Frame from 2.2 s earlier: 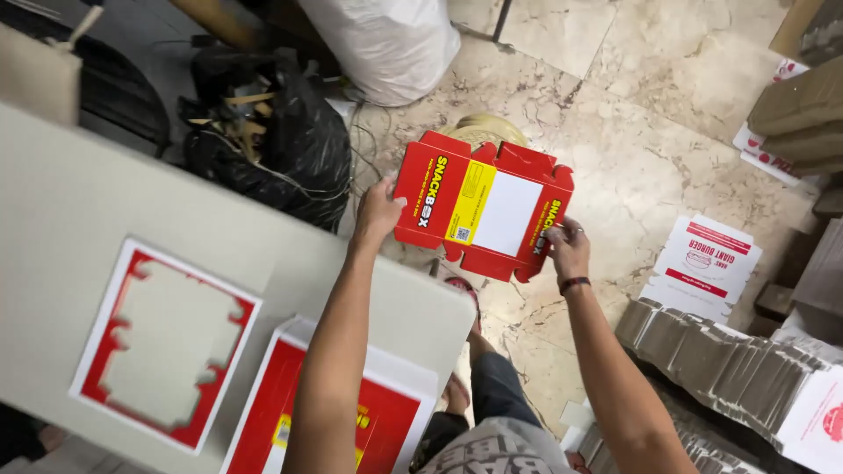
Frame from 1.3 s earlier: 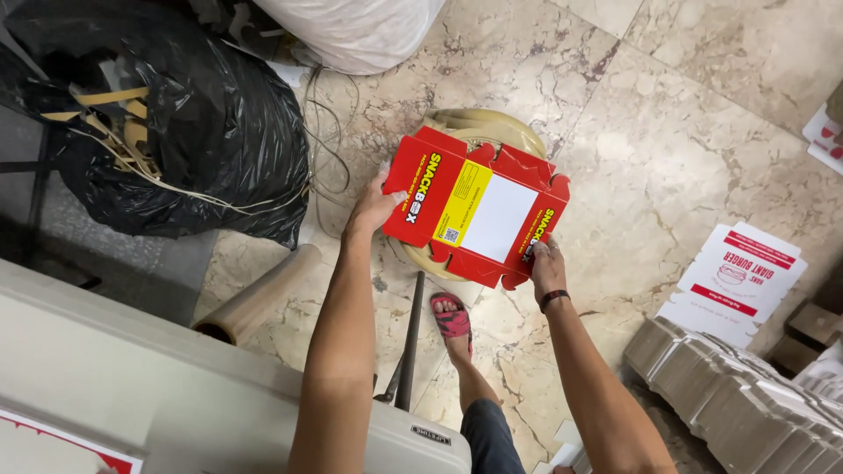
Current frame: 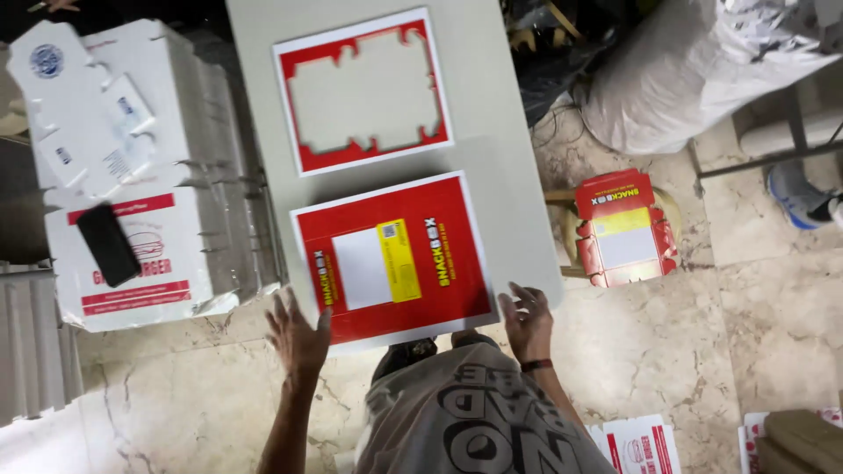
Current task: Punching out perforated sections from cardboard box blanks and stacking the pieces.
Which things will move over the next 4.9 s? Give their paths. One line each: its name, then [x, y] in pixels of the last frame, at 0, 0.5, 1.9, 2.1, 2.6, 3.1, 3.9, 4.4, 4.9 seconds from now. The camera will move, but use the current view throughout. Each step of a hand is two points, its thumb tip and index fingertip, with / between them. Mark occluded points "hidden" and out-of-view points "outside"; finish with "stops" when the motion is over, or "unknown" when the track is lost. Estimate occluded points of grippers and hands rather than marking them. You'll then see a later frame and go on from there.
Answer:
red Snackbox perforated box blanks: hidden [376, 275] [385, 309] [383, 326] [363, 305] [351, 281] [390, 299] [391, 302] [389, 308]
left hand: [331, 311]/[288, 288] [343, 345]/[324, 318] [325, 365]/[319, 352] [307, 393]/[296, 362] [211, 285]/[249, 287] [259, 346]/[259, 330] [459, 343]/[457, 284] [449, 335]/[468, 289] [440, 329]/[463, 286]
right hand: [501, 297]/[511, 286] [484, 294]/[497, 289] [470, 344]/[484, 334] [492, 360]/[506, 323] [499, 221]/[484, 248] [503, 322]/[503, 291] [463, 348]/[460, 334] [477, 334]/[478, 342] [470, 260]/[484, 290]

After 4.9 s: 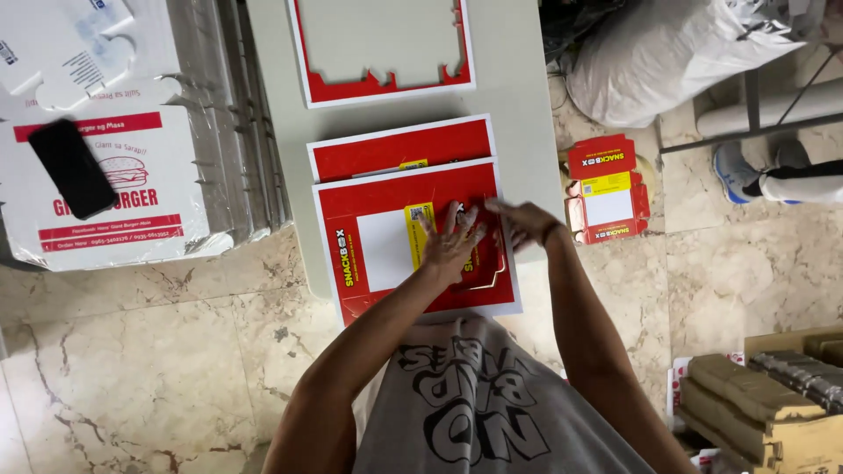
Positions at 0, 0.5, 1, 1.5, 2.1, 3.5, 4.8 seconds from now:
red Snackbox perforated box blanks: [415, 242] [422, 241] [420, 238] [417, 226] [409, 210] [431, 217] [433, 209]
left hand: [456, 268]/[483, 225] [473, 251]/[485, 211] [445, 255]/[470, 209] [431, 269]/[469, 235] [428, 268]/[474, 225] [418, 263]/[457, 230] [434, 339]/[428, 342]
right hand: [492, 199]/[500, 230] [479, 191]/[490, 197] [474, 167]/[489, 181] [485, 293]/[471, 304] [453, 280]/[458, 276] [458, 288]/[451, 288] [435, 337]/[430, 340]

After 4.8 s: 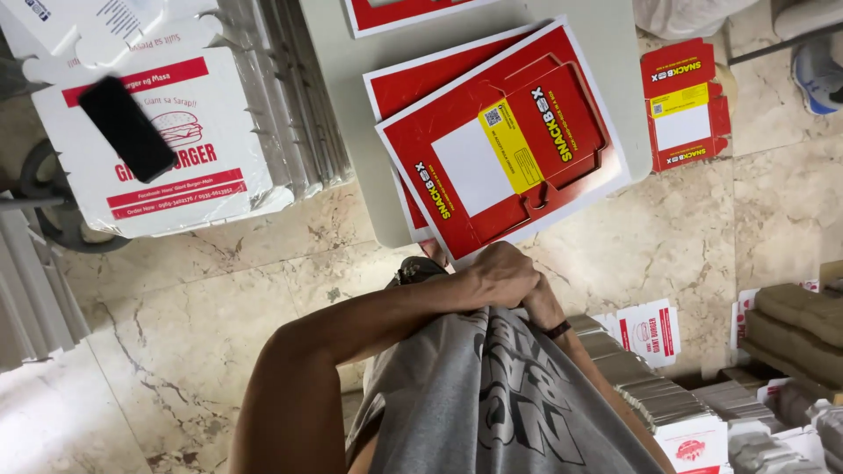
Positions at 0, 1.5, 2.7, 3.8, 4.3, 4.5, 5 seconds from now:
red Snackbox perforated box blanks: [502, 145] [512, 140] [543, 169] [470, 172] [473, 146] [467, 148] [465, 151]
left hand: [518, 283]/[512, 286] [458, 189]/[492, 135] [477, 203]/[427, 152] [426, 217]/[399, 209] [545, 188]/[562, 137] [547, 198]/[559, 138] [539, 199]/[559, 139]
right hand: [514, 281]/[506, 286] [484, 253]/[484, 249] [615, 238]/[629, 248] [561, 205]/[561, 209] [562, 178]/[586, 185] [557, 193]/[590, 203] [562, 203]/[582, 209]

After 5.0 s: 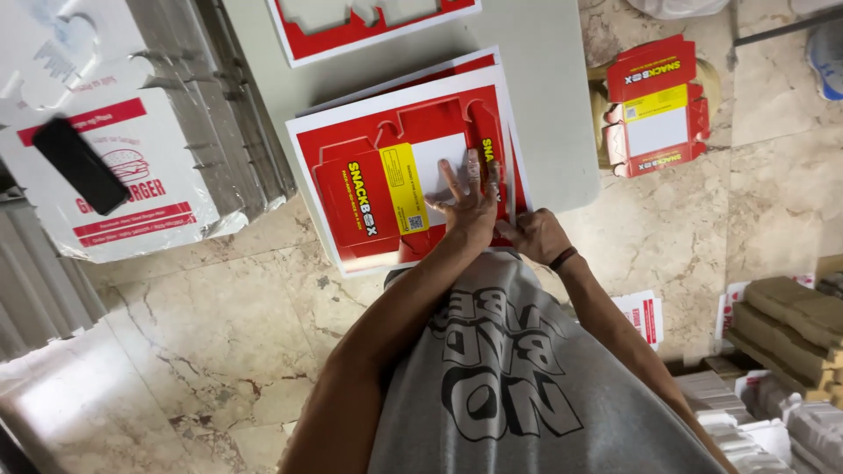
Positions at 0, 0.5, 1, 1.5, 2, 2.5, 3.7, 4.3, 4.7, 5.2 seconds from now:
red Snackbox perforated box blanks: [403, 179] [405, 175] [433, 172] [432, 174] [435, 178] [427, 182] [429, 181] stops
left hand: [476, 226]/[495, 168] [473, 204]/[488, 166] [488, 223]/[501, 169] [431, 236]/[449, 176] [440, 232]/[450, 172] [405, 208]/[407, 177] [378, 254]/[343, 245] [352, 208]/[307, 161] [333, 188]/[327, 143] [339, 185]/[280, 141]
right hand: [498, 232]/[520, 235] [512, 241]/[500, 249] [530, 223]/[524, 233] [454, 239]/[460, 266] [456, 260]/[448, 277] [486, 256]/[482, 261] [516, 158]/[528, 145] [534, 180]/[551, 161] [529, 207]/[544, 190] [535, 196]/[550, 181]

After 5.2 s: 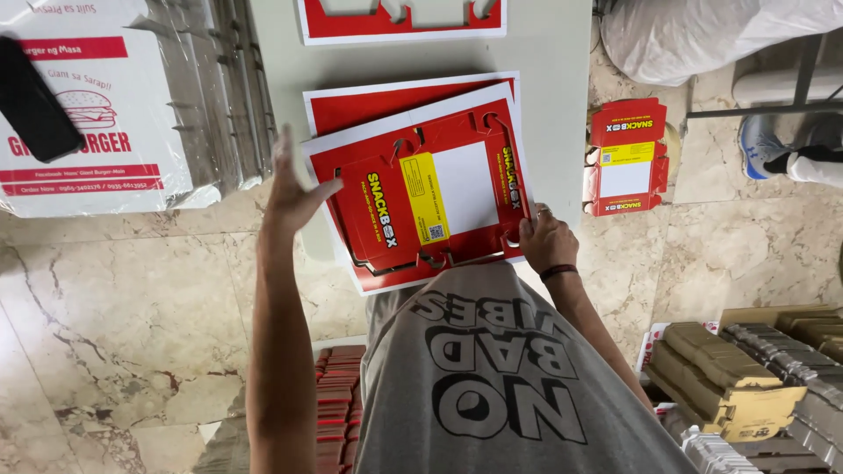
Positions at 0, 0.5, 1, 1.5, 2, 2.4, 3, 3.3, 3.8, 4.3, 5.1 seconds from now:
red Snackbox perforated box blanks: [424, 195] [425, 192] [422, 190] [431, 193] [431, 193] [431, 193] [431, 193] [431, 193] [431, 193] [431, 193] [523, 189]
red and white cardboard offcut frames: hidden hidden hidden [426, 157] outside outside outside outside outside outside outside
stack of red and white offcut frames: [402, 16] [402, 16] [402, 16] [402, 16] [402, 16] hidden hidden hidden outside outside outside
left hand: [343, 181]/[285, 125] [357, 255]/[333, 247] [355, 259]/[344, 258] [314, 194]/[301, 188] outside [341, 10]/outside [328, 36]/outside outside outside [370, 207]/[314, 179] [511, 159]/[483, 124]
right hand: [523, 223]/[536, 211] [511, 181]/[526, 174] [519, 179]/[530, 174] [539, 118]/[551, 120] outside outside [460, 26]/[462, 21] outside outside [515, 194]/[530, 176] [582, 227]/[576, 218]

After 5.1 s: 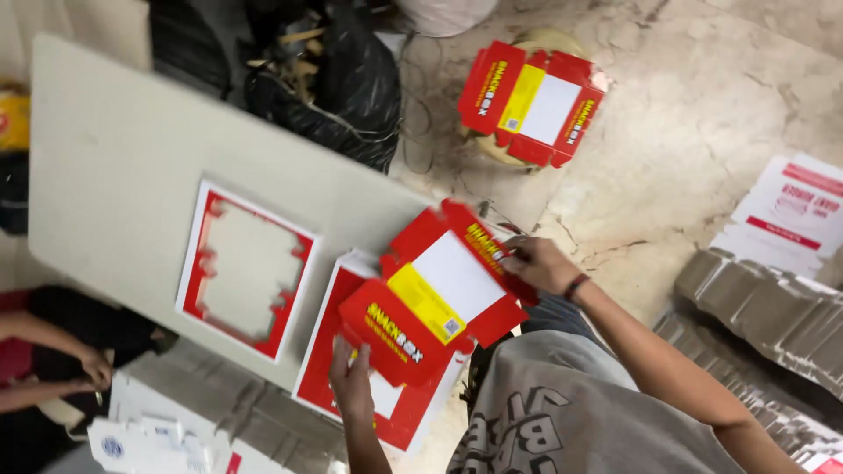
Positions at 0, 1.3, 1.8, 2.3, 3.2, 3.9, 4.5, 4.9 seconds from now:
red Snackbox perforated box blanks: [435, 296] [527, 100] [530, 102] [528, 113] stops
red Snackbox perforated sheets: hidden hidden hidden [403, 349] [385, 349] [383, 362] [414, 370] [393, 421]
left hand: [364, 345]/[341, 333] [486, 82]/[467, 60] [479, 97]/[472, 100] unknown
right hand: [505, 262]/[502, 252] [561, 120]/[587, 119] [590, 76]/[592, 72] [591, 149]/[605, 137] [452, 312]/[463, 295] [427, 349]/[444, 315] [466, 379]/[481, 349] [438, 374]/[430, 366]

